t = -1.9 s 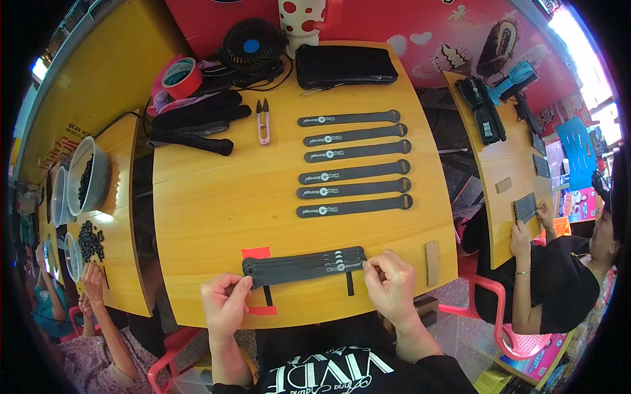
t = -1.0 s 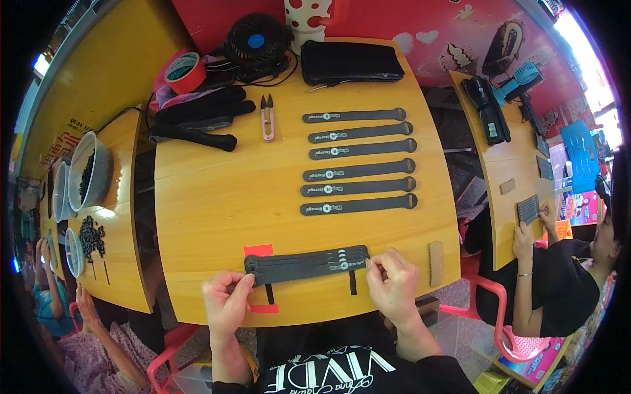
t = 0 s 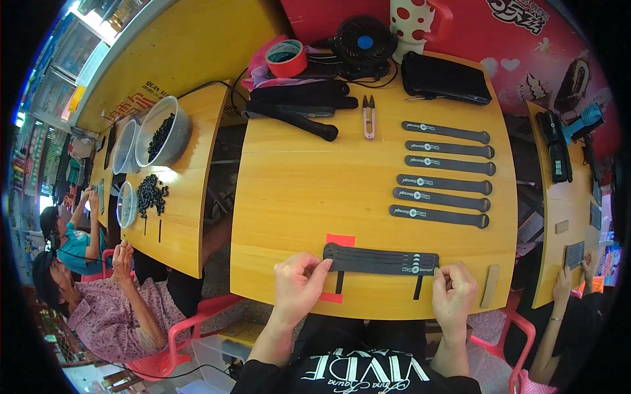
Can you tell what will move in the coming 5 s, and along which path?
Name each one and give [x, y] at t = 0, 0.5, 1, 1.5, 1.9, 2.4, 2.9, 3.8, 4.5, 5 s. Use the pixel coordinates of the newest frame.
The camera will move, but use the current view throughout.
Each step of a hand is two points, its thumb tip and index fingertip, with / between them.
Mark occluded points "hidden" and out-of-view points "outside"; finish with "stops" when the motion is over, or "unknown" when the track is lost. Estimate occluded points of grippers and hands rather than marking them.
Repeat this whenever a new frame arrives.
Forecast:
black hook-and-loop strap with white logo: [441, 217] [441, 217] [441, 217] [441, 217] [441, 217] [441, 217] [438, 204] [317, 378] [382, 307] [374, 300]
left hand: [328, 262]/[321, 267] [328, 260]/[319, 266] [325, 263]/[316, 262] [323, 261]/[312, 263] [356, 316]/[333, 260] [347, 307]/[324, 245] [317, 305]/[305, 281] outside/[297, 356] [324, 292]/[324, 285] [313, 295]/[311, 283]
right hand: [441, 271]/[443, 276] [441, 271]/[443, 276] [442, 271]/[444, 276] [438, 268]/[441, 273] [365, 308]/[387, 277] [408, 291]/[432, 263] [477, 209]/[486, 214] [339, 378]/[329, 364] [424, 306]/[424, 306] [430, 301]/[428, 298]

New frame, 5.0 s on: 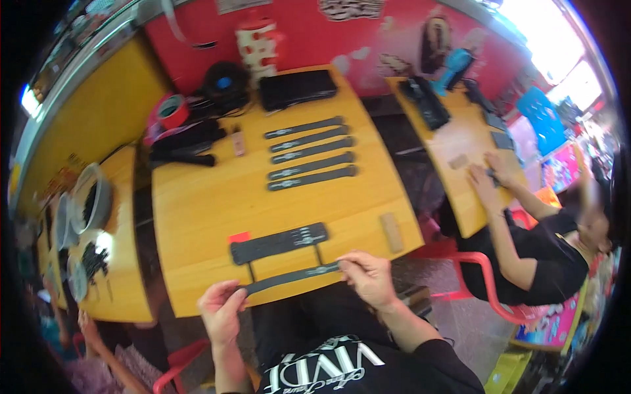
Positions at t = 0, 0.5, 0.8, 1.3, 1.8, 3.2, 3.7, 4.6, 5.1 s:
black hook-and-loop strap with white logo: [292, 277] [289, 262] [290, 254] stops
left hand: [243, 291]/[238, 281] [246, 270]/[243, 269] [246, 263]/[244, 263] [240, 266]/[237, 266] [240, 267]/[237, 267] [240, 267]/[237, 267] [241, 266]/[239, 266] [245, 264]/[243, 264] [245, 263]/[243, 264]
right hand: [344, 263]/[340, 261] [345, 250]/[346, 246] [347, 246]/[346, 243] [341, 246]/[340, 244] [339, 244]/[339, 242] [340, 242]/[339, 241] stops

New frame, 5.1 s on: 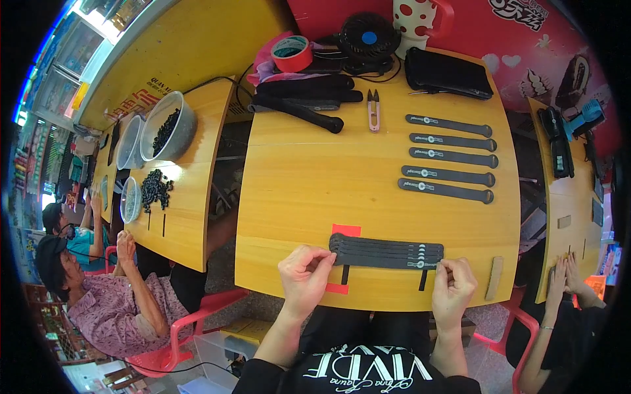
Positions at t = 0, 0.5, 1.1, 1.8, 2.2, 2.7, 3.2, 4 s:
black hook-and-loop strap with white logo: [448, 190] [448, 190] [448, 190] [448, 190] [448, 190] [448, 190] [442, 186] [354, 341]
left hand: [331, 255]/[330, 257] [332, 255]/[330, 256] [320, 263]/[320, 252] [347, 295]/[326, 236] [350, 259]/[339, 212] [348, 254]/[331, 207] [336, 253]/[334, 234] [347, 346]/[333, 332]
right hand: [444, 264]/[443, 265] [443, 264]/[443, 264] [438, 268]/[444, 259] [477, 283]/[501, 263] [452, 252]/[462, 232] [442, 237]/[453, 218] [482, 195]/[490, 190] [373, 337]/[367, 325]

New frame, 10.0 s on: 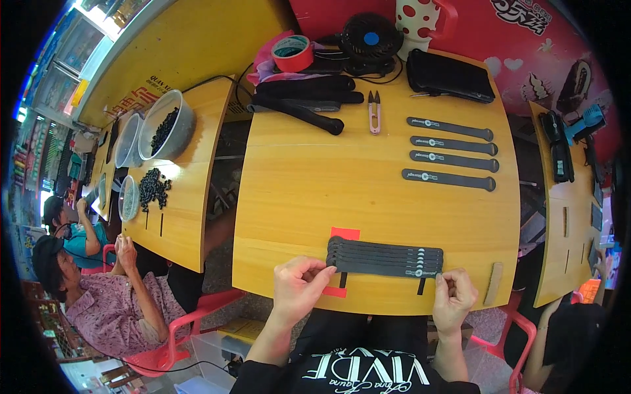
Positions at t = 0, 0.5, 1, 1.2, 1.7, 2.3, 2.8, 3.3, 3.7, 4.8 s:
left hand: [331, 269]/[325, 268] [335, 270]/[327, 261] [330, 267]/[326, 260] [330, 266]/[326, 260] [335, 267]/[333, 253] [325, 266]/[325, 254] [330, 266]/[327, 253] [333, 265]/[326, 253] [336, 261]/[323, 258] [335, 282]/[327, 260]
right hand: [442, 278]/[444, 282] [441, 278]/[443, 280] [441, 278]/[442, 281] [442, 279]/[443, 282] [443, 278]/[444, 282] [441, 278]/[446, 278] [443, 275]/[447, 277] [440, 276]/[444, 272] [436, 274]/[439, 270] [449, 270]/[455, 263]

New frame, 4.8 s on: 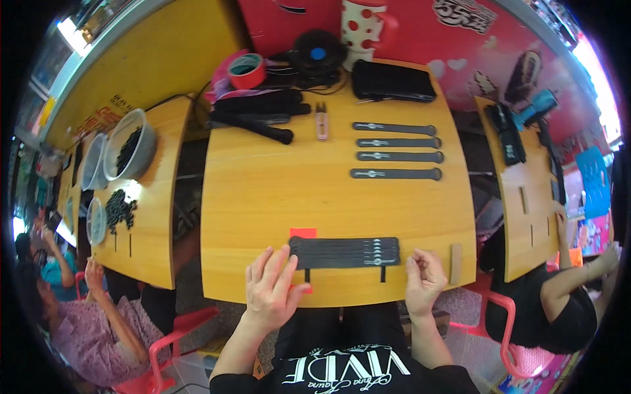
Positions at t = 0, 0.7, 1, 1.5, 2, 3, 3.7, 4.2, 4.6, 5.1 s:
black hook-and-loop strap with white logo: [396, 173] [396, 173] [396, 173] [396, 173] [397, 181] [319, 322] [352, 280] [350, 274] [348, 269] [349, 268]
left hand: [304, 280]/[294, 260] [321, 290]/[304, 259] [309, 289]/[290, 254] [283, 276]/[272, 257] [289, 289]/[283, 275] [282, 301]/[276, 296] [300, 273]/[301, 271] [296, 272]/[298, 268] [293, 268]/[295, 264] [292, 268]/[293, 266]
right hand: [413, 259]/[417, 252] [402, 254]/[410, 240] [403, 251]/[409, 239] [437, 191]/[443, 187] [432, 180]/[438, 180] [363, 334]/[357, 330] [404, 274]/[406, 272] [405, 274]/[403, 268] [400, 268]/[406, 264] [399, 267]/[406, 263]

